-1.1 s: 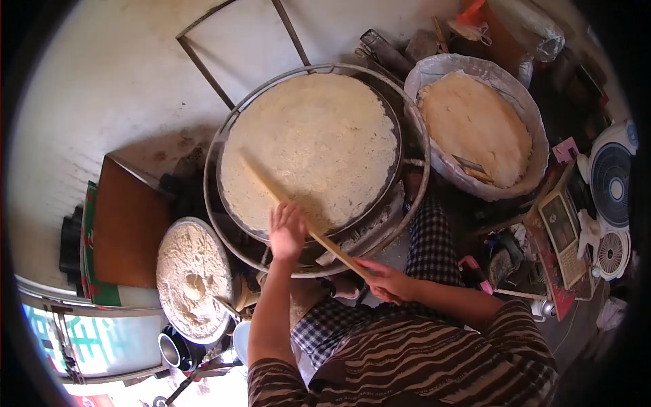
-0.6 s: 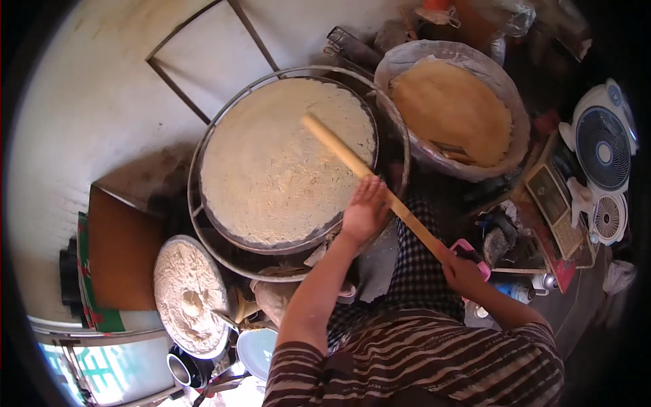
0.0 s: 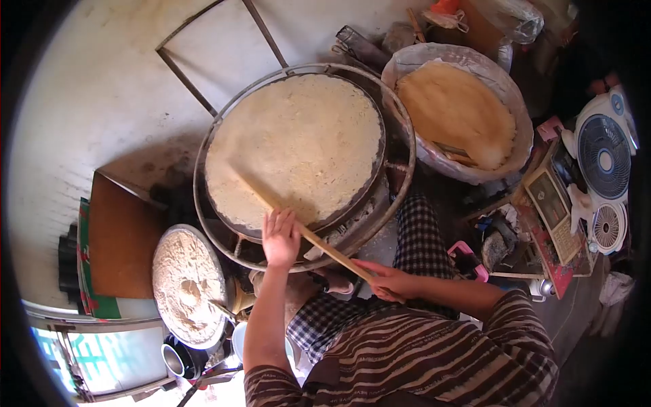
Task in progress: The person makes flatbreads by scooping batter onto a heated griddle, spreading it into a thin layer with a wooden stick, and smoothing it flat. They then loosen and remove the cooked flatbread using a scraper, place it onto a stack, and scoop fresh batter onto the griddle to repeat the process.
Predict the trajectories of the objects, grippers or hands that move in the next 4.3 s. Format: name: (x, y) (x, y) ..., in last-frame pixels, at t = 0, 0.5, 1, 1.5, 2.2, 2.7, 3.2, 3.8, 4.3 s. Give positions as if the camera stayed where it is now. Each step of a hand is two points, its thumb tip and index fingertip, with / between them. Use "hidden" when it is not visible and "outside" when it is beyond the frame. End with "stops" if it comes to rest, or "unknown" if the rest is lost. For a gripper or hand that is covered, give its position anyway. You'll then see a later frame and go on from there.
long wooden spreading stick: (310, 236) (404, 193) (317, 233) (360, 179) (335, 188) (269, 207) (315, 152) (332, 216) (351, 231)
left hand: (295, 225)/(292, 214) (406, 208)/(406, 187) (304, 220)/(302, 209) (359, 172)/(353, 157) (347, 202)/(334, 177) (275, 217)/(265, 205) (311, 145)/(308, 137) (344, 234)/(332, 212) (351, 245)/(351, 223)
right hand: (371, 283)/(356, 263) (449, 281)/(446, 258) (380, 283)/(367, 261) (411, 245)/(402, 227) (405, 253)/(397, 227) (347, 244)/(332, 224) (361, 198)/(352, 185) (422, 266)/(408, 247) (429, 286)/(417, 263)

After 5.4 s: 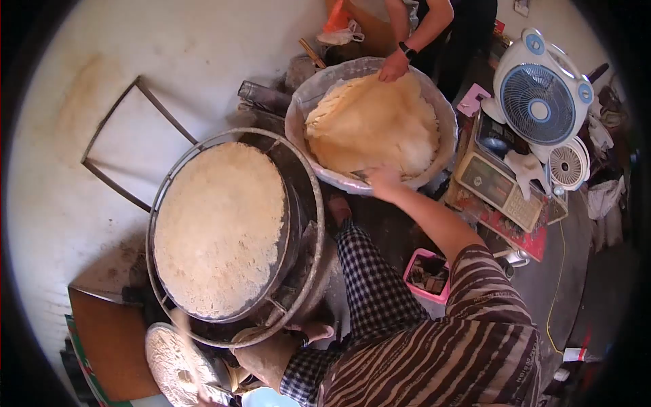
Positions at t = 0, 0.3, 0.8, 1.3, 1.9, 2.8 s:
long wooden spreading stick: (197, 376) outside outside stops
metal scraper with wooden grip: (364, 174) (371, 174) (371, 149) (264, 296) (248, 302) (232, 305)
round rotating griddle with ring rail: (228, 232) (228, 232) (228, 232) (223, 241) (216, 254) (205, 259)
left hand: (198, 383)/(187, 378) (210, 401)/(203, 401) outside (201, 334)/(208, 336) (226, 349)/(238, 340) (264, 334)/(271, 330)
right hand: (374, 183)/(368, 173) (389, 171)/(386, 169) (381, 150)/(379, 146) (275, 284)/(263, 285) (251, 304)/(250, 304) (234, 311)/(237, 310)

